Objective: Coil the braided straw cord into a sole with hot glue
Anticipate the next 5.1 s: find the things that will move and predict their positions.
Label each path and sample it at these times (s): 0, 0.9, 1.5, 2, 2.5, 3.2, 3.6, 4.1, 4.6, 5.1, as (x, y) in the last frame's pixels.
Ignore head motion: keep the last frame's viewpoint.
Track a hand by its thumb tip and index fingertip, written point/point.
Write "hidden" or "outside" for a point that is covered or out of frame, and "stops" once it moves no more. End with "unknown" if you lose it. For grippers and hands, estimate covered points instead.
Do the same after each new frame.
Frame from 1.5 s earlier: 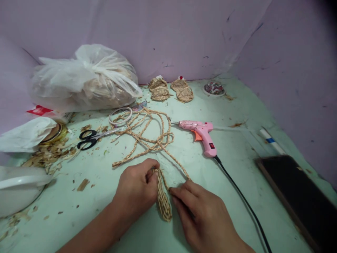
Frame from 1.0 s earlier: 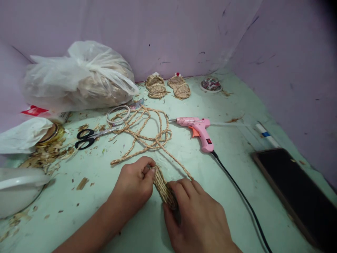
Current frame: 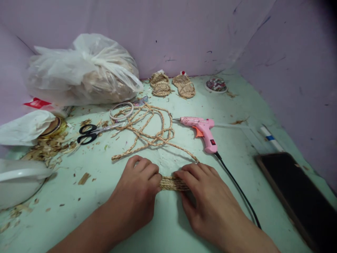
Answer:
coiled straw sole: (170, 183) (169, 184) (172, 185) (175, 186) stops
left hand: (155, 184)/(161, 188) (159, 188)/(165, 191) (164, 188)/(170, 186) (172, 186)/(175, 186) (163, 189)/(172, 192) (164, 189)/(173, 192) (164, 189)/(172, 190) (164, 189)/(174, 190) (168, 187)/(174, 187) (170, 186)/(173, 189)
right hand: (184, 192)/(174, 182) (173, 189)/(168, 184) (190, 190)/(184, 178) (199, 180)/(187, 180) (191, 173)/(188, 176) (193, 172)/(185, 174) (196, 185)/(186, 187) (207, 188)/(188, 187) (199, 193)/(192, 193) (191, 189)/(190, 189)

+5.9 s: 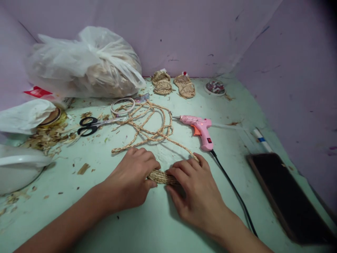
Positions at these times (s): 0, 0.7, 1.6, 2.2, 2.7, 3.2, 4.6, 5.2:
coiled straw sole: (164, 178) (162, 178) (165, 180) (164, 179) (175, 180) (177, 177) (171, 168) (169, 167)
left hand: (153, 181)/(157, 173) (158, 178)/(158, 177) (163, 180)/(165, 183) (164, 181)/(167, 181) (172, 188)/(174, 180) (172, 180)/(173, 179) (163, 170)/(169, 169) (161, 171)/(165, 172)
right hand: (170, 185)/(167, 177) (172, 181)/(166, 180) (171, 182)/(169, 182) (172, 185)/(170, 180) (208, 176)/(195, 168) (198, 172)/(193, 175) (193, 178)/(189, 177) (193, 176)/(190, 181)

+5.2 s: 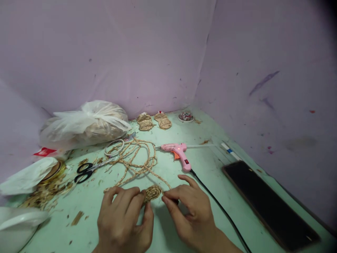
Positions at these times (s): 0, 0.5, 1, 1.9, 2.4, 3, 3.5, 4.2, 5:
coiled straw sole: (150, 195) (155, 197) (150, 201) (141, 210) (142, 211) (142, 211) (143, 212) (142, 210) (142, 208)
pink hot glue gun: (178, 152) (178, 152) (178, 152) (193, 191) hidden hidden (193, 194) (191, 194) (190, 199)
left hand: (144, 200)/(146, 200) (155, 204)/(150, 208) unknown
right hand: (168, 198)/(165, 203) (162, 195)/(159, 194) (184, 166)/(187, 158) (198, 210)/(189, 204) unknown

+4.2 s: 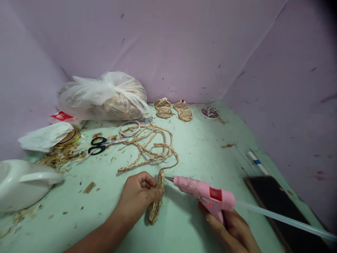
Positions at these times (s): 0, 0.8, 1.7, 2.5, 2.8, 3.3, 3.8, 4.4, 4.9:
coiled straw sole: (156, 199) (157, 196) (156, 196) (157, 192) (154, 195) (153, 192) (154, 192) (160, 192) (167, 201)
pink hot glue gun: (208, 195) (207, 200) (217, 170) (205, 158) stops
left hand: (164, 192)/(155, 189) (164, 188)/(154, 187) (164, 188)/(154, 187) (161, 196)/(153, 196) (159, 191)/(151, 191) (157, 187)/(149, 189) (157, 188)/(150, 189) (161, 189)/(153, 189) (151, 198)/(148, 205)
right hand: (208, 217)/(201, 203) (208, 220)/(199, 209) (218, 184)/(210, 183) (181, 154)/(179, 147) (173, 158)/(172, 150) (169, 183)/(171, 179) (162, 184)/(167, 187) (164, 187)/(172, 186) (166, 186)/(171, 179)

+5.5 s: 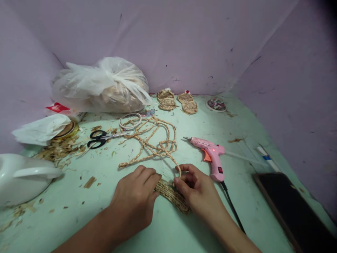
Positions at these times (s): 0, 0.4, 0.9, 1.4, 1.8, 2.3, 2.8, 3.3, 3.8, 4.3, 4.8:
coiled straw sole: (170, 194) (170, 191) (170, 189) (170, 188) (169, 187) (169, 188) (168, 188) (167, 190) (172, 210) (177, 224) (178, 227)
black-handled scissors: (104, 138) (104, 138) (104, 138) (104, 138) (104, 138) (104, 138) (104, 138) (104, 138) (104, 138) (107, 133) (92, 139)
left hand: (155, 187)/(161, 181) (156, 188)/(160, 184) (156, 188)/(159, 186) (157, 191)/(159, 186) (155, 190)/(158, 181) (156, 191)/(157, 189) (157, 193)/(157, 188) (158, 197)/(159, 190) (115, 147)/(120, 142) (100, 137)/(105, 136) (145, 139)/(146, 132)
right hand: (174, 179)/(174, 175) (175, 177)/(176, 180) (189, 178)/(192, 193) (188, 184)/(183, 185) (185, 176)/(168, 169) (188, 188)/(177, 187) (177, 192)/(176, 190) (178, 194)/(173, 187) (184, 213)/(180, 210) (192, 223)/(184, 221) (192, 232)/(184, 219)

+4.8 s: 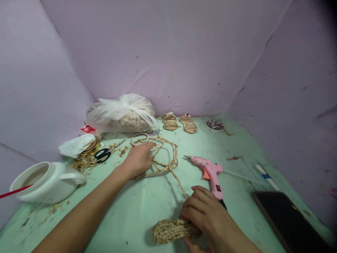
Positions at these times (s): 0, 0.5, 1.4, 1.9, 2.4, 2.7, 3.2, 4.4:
coiled straw sole: (175, 231) (172, 238) (170, 231) (170, 215) stops
braided straw cord: (159, 156) (156, 147) (151, 148) (144, 153) stops
thin white tape roll: (140, 139) (145, 128) (147, 137) stops
left hand: (151, 154)/(153, 148) (145, 102)/(149, 99) (126, 136)/(126, 139) (157, 209)/(159, 204) (160, 215)/(164, 215) (160, 215)/(163, 214) (159, 214)/(162, 216) (160, 216)/(162, 219)
right hand: (187, 236)/(181, 224) (180, 236)/(180, 226) (185, 238)/(181, 233) (177, 223)/(174, 213) (184, 206)/(176, 208) (185, 210)/(178, 213) (183, 212)/(177, 214) (179, 222)/(176, 216)

